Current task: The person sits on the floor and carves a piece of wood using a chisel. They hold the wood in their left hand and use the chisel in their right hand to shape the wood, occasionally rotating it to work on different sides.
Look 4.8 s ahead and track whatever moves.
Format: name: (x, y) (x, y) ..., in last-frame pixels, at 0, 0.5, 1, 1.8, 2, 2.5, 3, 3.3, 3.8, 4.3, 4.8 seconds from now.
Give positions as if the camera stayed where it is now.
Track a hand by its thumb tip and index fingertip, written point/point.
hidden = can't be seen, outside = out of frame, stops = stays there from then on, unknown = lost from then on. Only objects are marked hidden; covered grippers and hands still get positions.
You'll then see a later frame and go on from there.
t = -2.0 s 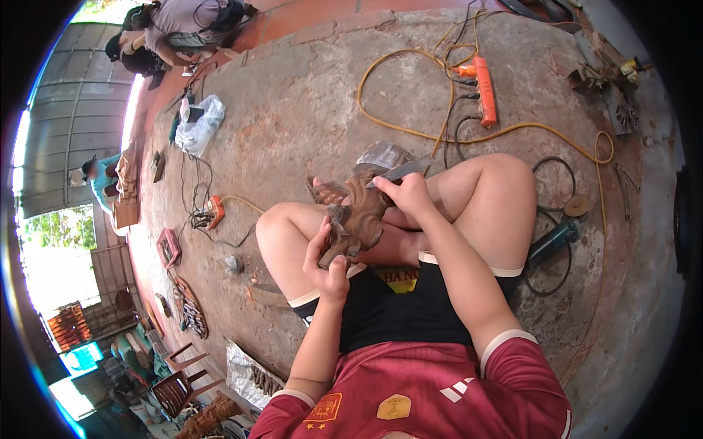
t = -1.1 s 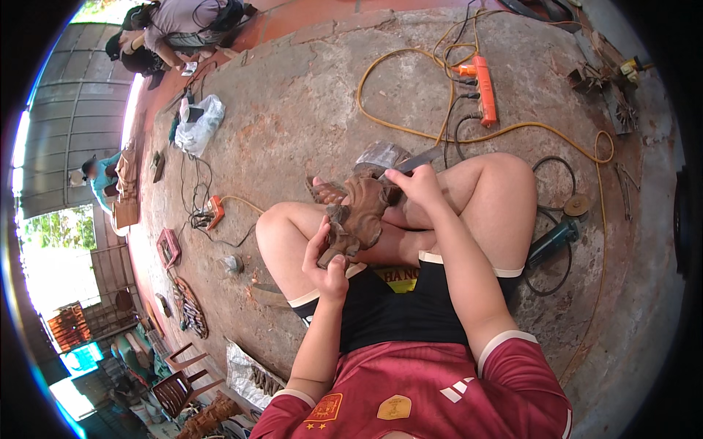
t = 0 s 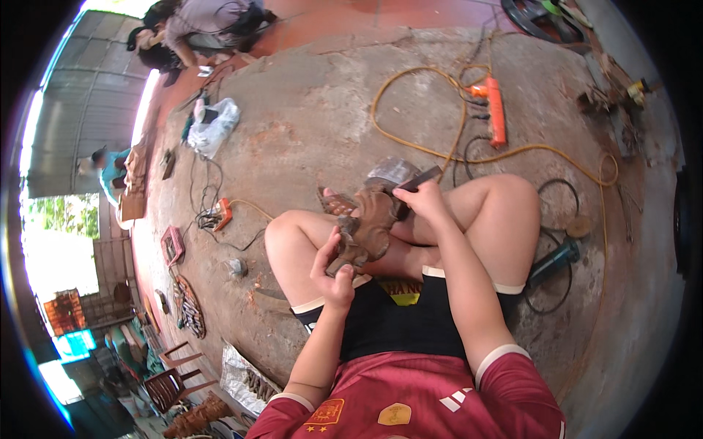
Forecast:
carved wooden statue: (373, 217) (370, 210) (368, 208) (357, 192) (347, 193) (341, 195) (338, 195) (341, 193) (347, 190) stops
flat metal chisel blade: (418, 180) (412, 183) (415, 181) (423, 175) (419, 177) (414, 180) (403, 181) (396, 181) (397, 178) (394, 180) (388, 186)
left hand: (344, 267)/(336, 234) (348, 262)/(341, 231) (344, 254)/(339, 223) (297, 212)/(314, 187) (280, 209)/(297, 183) (270, 210)/(288, 182) (265, 213)/(284, 186) (265, 215)/(284, 188) (276, 211)/(299, 178) (277, 211)/(299, 178) (277, 205)/(299, 179)
right hand: (394, 191)/(401, 187) (394, 189)/(398, 185) (395, 186)/(400, 190) (403, 175)/(402, 170) (396, 178)/(394, 174) (389, 180)/(389, 181) (383, 184)/(383, 179) (381, 189)/(379, 181) (386, 186)/(382, 178) (386, 186)/(380, 180) (377, 186)/(377, 183)

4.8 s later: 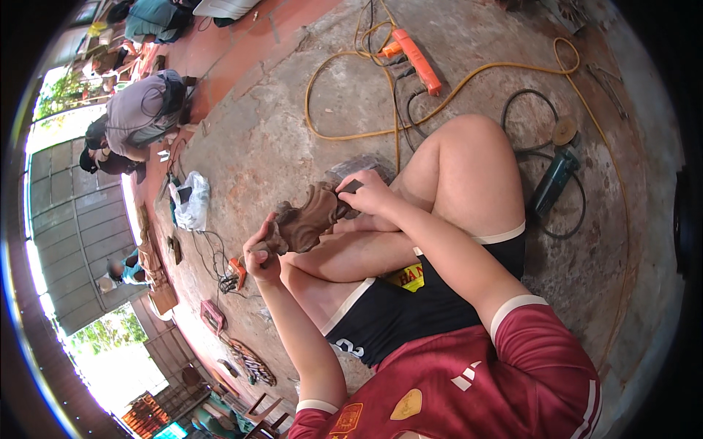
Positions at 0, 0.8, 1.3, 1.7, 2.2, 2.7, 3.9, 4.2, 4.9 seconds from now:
carved wooden statue: (315, 212) (317, 211) (317, 211) (317, 211) (318, 210) (319, 210) (319, 212) (319, 209) (326, 178)
flat metal chisel blade: (350, 189) (357, 178) (354, 183) (352, 184) (357, 177) (348, 185) (357, 182) (363, 173) (391, 136)
right hand: (340, 194)/(339, 191) (343, 185)/(344, 187) (341, 190)/(341, 187) (340, 189)/(341, 186) (342, 185)/(344, 184) (339, 190)/(338, 187) (343, 191)/(344, 190) (351, 184)/(349, 181) (369, 144)/(368, 143)

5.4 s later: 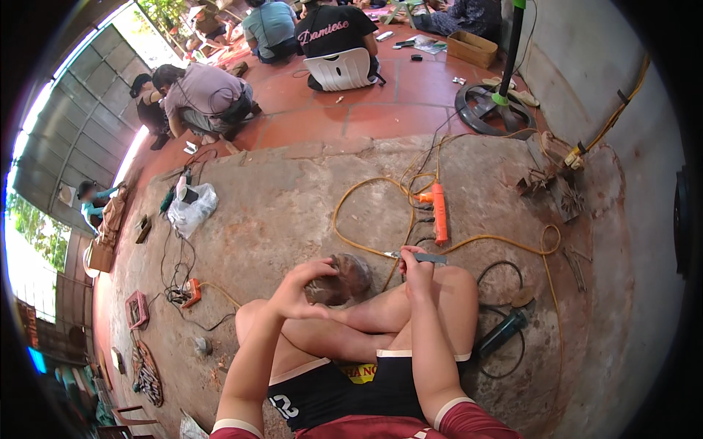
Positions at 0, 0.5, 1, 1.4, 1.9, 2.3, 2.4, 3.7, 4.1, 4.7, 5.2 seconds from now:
carved wooden statue: (337, 280) (335, 267) (343, 258) (324, 267) (307, 264) (302, 270) (304, 268) (311, 264) stops
flat metal chisel blade: (420, 257) (423, 257) (429, 256) (403, 258) (366, 268) (354, 273) (353, 272) (337, 277) (334, 279) (347, 276) (368, 259)
left hand: (330, 313)/(332, 273) (314, 247)/(305, 236) (326, 228)/(314, 227) (287, 225)/(280, 227) (251, 229)/(244, 232) (246, 238)/(243, 239) (250, 234)/(246, 234) (263, 221)/(258, 221) (266, 217)/(260, 218) (275, 215)/(268, 216) (275, 224)/(266, 226)
right hand: (404, 250)/(404, 249) (407, 250)/(407, 248) (411, 244)/(412, 243) (384, 253)/(385, 254) (351, 262)/(354, 269) (339, 273)/(342, 266) (340, 273)/(342, 266) (331, 274)/(334, 273) (328, 275)/(328, 275) (338, 272)/(340, 276) (354, 254)/(350, 252)

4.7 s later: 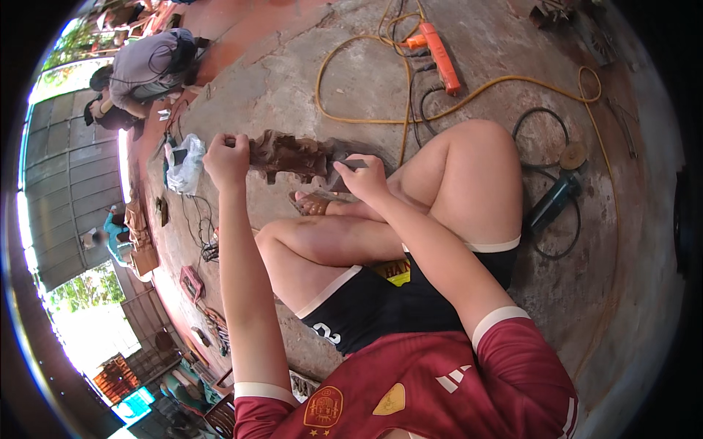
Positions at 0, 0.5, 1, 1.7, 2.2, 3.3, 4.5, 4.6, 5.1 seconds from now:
carved wooden statue: (306, 159) (306, 161) (316, 163) (346, 173) (350, 172) (344, 173) (345, 188) stops
flat metal chisel blade: (350, 164) (363, 137) (367, 129) (380, 116) (380, 116) (378, 120) (384, 156) (383, 157) (394, 150)
left hand: (239, 135)/(234, 139) (242, 144)/(236, 151) (271, 137)/(271, 140) (305, 158)/(304, 153) (306, 158)/(306, 156) (303, 158)/(305, 155) (311, 156)/(311, 191) (313, 157)/(312, 192) (316, 159)/(317, 191)
right hand: (337, 163)/(343, 166) (343, 137)/(339, 136) (340, 143)/(337, 132) (351, 141)/(348, 136) (350, 134)/(346, 129) (349, 127)/(346, 126) (343, 162)/(356, 168) (342, 163)/(356, 169) (354, 160)/(350, 154)

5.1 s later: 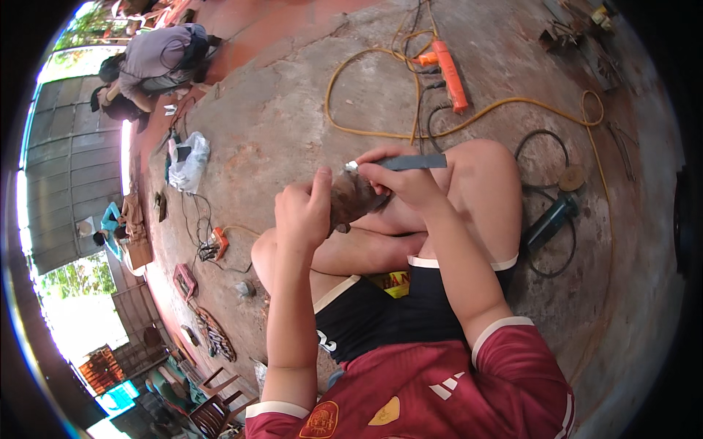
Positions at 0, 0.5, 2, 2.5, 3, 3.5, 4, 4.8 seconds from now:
carved wooden statue: (354, 198) (359, 188) (362, 193) stops
flat metal chisel blade: (400, 164) (409, 147) (406, 153) (407, 152) (402, 153) (408, 147) (408, 148) (404, 151)
left hand: (324, 167)/(321, 199) (332, 164)/(330, 196) (342, 167)/(340, 202) stops
right hand: (361, 171)/(357, 164) (373, 155)/(374, 158) (374, 153)/(372, 149) (374, 153)/(372, 149) (370, 154)/(371, 153) (380, 145)/(380, 146) (377, 148)/(377, 146) (372, 155)/(369, 150)

